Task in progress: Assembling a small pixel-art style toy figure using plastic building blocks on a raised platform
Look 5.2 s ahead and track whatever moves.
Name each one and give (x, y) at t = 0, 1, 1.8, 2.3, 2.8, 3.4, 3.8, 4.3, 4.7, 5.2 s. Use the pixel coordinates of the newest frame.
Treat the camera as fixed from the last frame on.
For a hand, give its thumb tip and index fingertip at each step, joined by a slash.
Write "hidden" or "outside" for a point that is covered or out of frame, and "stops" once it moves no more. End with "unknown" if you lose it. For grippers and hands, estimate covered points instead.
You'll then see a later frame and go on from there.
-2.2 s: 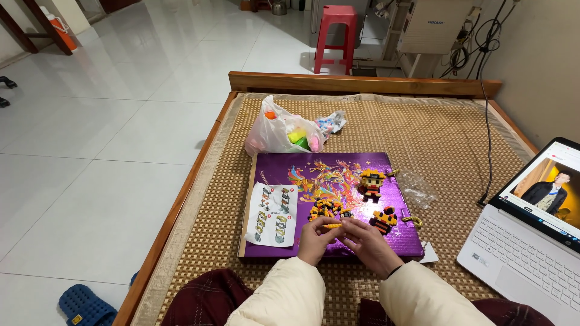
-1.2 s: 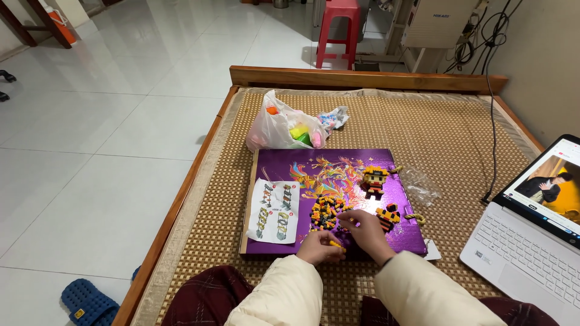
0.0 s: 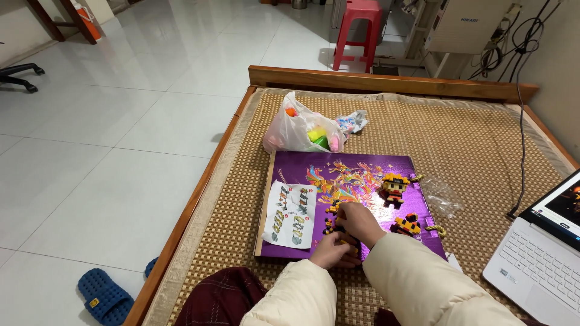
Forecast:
tiny yellow brick: hidden (352, 218) (351, 231) (355, 233) hidden hidden hidden hidden hidden hidden
left hand: (352, 248)/(354, 242) (358, 249)/(352, 243) (356, 236)/(357, 234) (360, 240)/(360, 238) (360, 241)/(359, 238) (360, 241)/(359, 240) (361, 241)/(360, 240) (356, 231)/(352, 231) (356, 238)/(352, 238) (349, 245)/(347, 245)
right hand: (342, 220)/(343, 220) (350, 224)/(352, 217) (362, 229)/(359, 222) (357, 231)/(355, 227) (357, 231)/(356, 229) (357, 231)/(355, 230) (357, 232)/(356, 231) (352, 244)/(354, 230) (359, 243)/(357, 234) (360, 223)/(360, 218)

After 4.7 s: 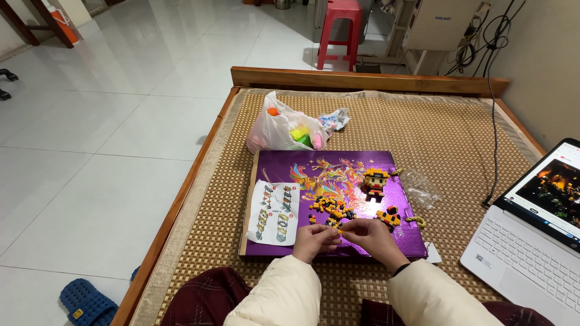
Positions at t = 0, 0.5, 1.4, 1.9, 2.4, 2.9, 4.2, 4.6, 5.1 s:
right hand: (343, 236)/(341, 229) (344, 217)/(343, 213) (344, 223)/(342, 218) (341, 225)/(339, 218) (339, 228)/(337, 222) (339, 229)/(337, 222) (339, 230)/(339, 224) (339, 230)/(339, 223) (342, 226)/(341, 222)

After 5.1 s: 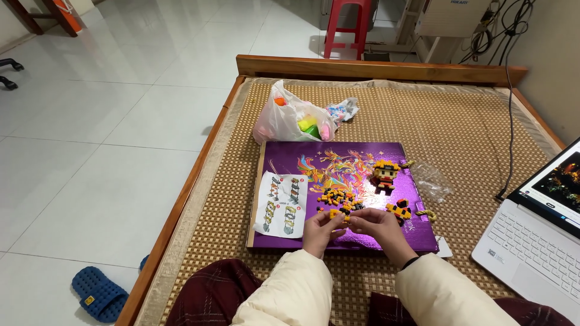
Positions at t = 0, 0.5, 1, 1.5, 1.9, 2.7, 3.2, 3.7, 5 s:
yellow block assembly: (341, 216) (325, 215) (330, 221) (332, 221) (335, 217) (337, 209) (337, 209) (337, 209) (337, 215)
left hand: (345, 215)/(341, 215) (329, 212)/(326, 212) (337, 222)/(333, 220) (338, 222)/(336, 221) (340, 214)/(336, 215) (340, 207)/(335, 207) (341, 206)/(335, 207) (340, 206)/(334, 206) (347, 221)/(342, 212)
right hand: (349, 219)/(349, 214) (355, 217)/(352, 211) (338, 211)/(337, 210) (339, 209)/(339, 207) (338, 209)/(347, 200) (349, 207)/(345, 206) (350, 206)/(347, 205) (348, 207)/(346, 204) (357, 221)/(358, 216)

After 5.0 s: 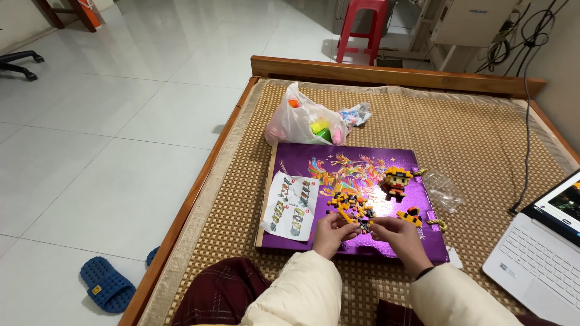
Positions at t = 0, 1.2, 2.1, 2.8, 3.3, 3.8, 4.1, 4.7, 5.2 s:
yellow block assembly: (348, 219) (359, 224) (361, 224) (361, 223) (361, 223) (360, 222) (360, 216) (358, 217) (354, 215)

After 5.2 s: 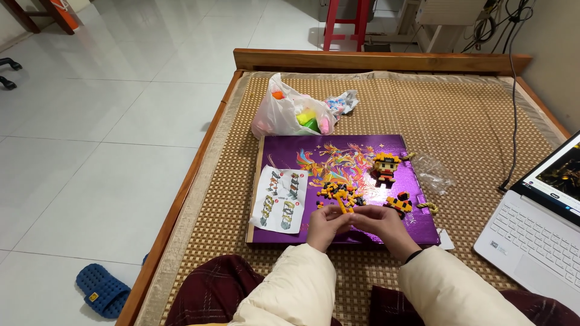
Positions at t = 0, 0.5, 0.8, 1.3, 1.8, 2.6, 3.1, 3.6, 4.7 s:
yellow block assembly: (343, 205) (348, 213) (352, 215) (348, 214) (344, 215) (349, 217) (353, 217) stops
left hand: (353, 214)/(346, 210) (353, 226)/(347, 227) (356, 233)/(351, 219) (354, 220)/(347, 224) (351, 223)/(342, 198) (350, 216)/(342, 209) (355, 216)/(348, 210) (356, 216)/(347, 207) (358, 214)/(351, 206)
right hand: (349, 216)/(350, 211) (350, 193)/(348, 191) (345, 194)/(347, 192) (345, 198)/(346, 193) (343, 196)/(344, 194) (368, 205)/(366, 201) (355, 210)/(357, 203) (355, 206)/(354, 200) (355, 205)/(356, 201)

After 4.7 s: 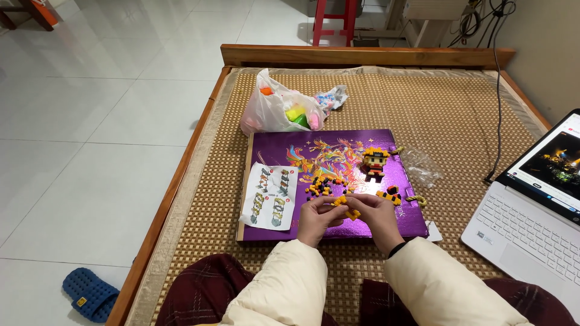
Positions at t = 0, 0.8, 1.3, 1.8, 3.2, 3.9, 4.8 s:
yellow block assembly: (346, 207) (345, 205) (345, 206) (345, 206) (340, 223) (337, 218) (337, 213)
left hand: (348, 208)/(342, 200) (346, 205)/(339, 197) (347, 205)/(339, 196) (346, 205)/(338, 197) (336, 214)/(333, 213) (332, 212)/(328, 211) (333, 213)/(328, 208)
right hand: (346, 200)/(347, 195) (350, 197)/(349, 191) (348, 197)/(348, 191) (347, 197)/(348, 192) (330, 185)/(326, 178) (346, 199)/(346, 193) (338, 205)/(337, 202)

